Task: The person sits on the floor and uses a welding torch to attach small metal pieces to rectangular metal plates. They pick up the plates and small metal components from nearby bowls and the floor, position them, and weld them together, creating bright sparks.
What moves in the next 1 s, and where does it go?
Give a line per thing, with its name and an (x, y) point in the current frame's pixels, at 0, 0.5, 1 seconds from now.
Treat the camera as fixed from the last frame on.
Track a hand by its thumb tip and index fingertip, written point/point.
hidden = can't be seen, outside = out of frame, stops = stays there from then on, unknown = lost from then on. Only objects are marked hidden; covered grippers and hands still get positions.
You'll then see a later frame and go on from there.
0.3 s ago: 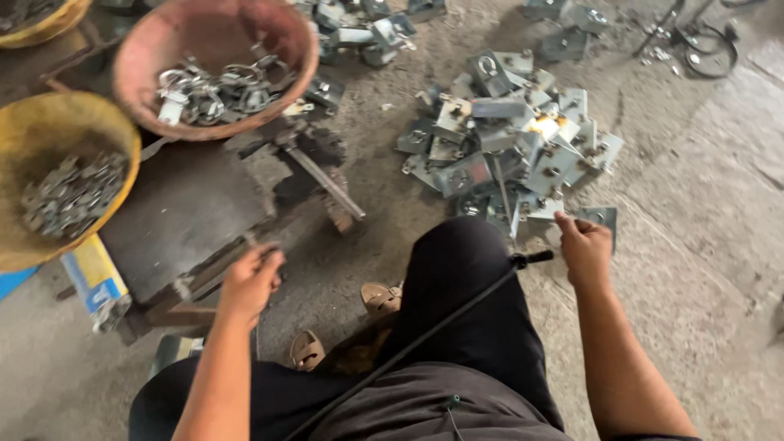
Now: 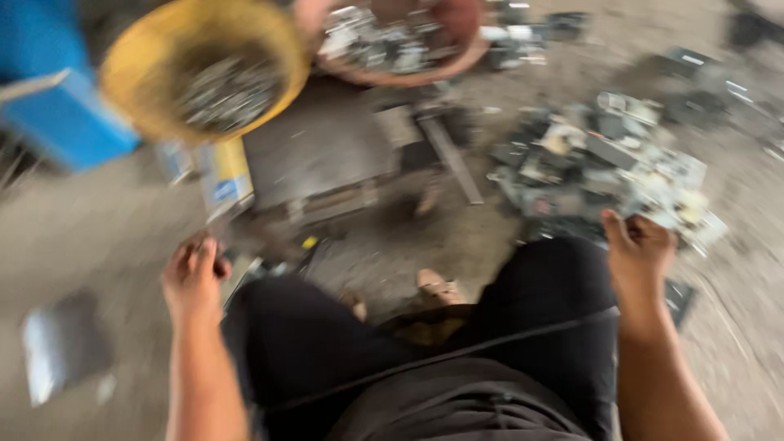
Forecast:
left hand: (216, 247)/(215, 240) (249, 347)/(250, 346) (291, 334)/(282, 325)
right hand: (607, 214)/(617, 246) (422, 187)/(438, 193) (392, 213)/(408, 216)

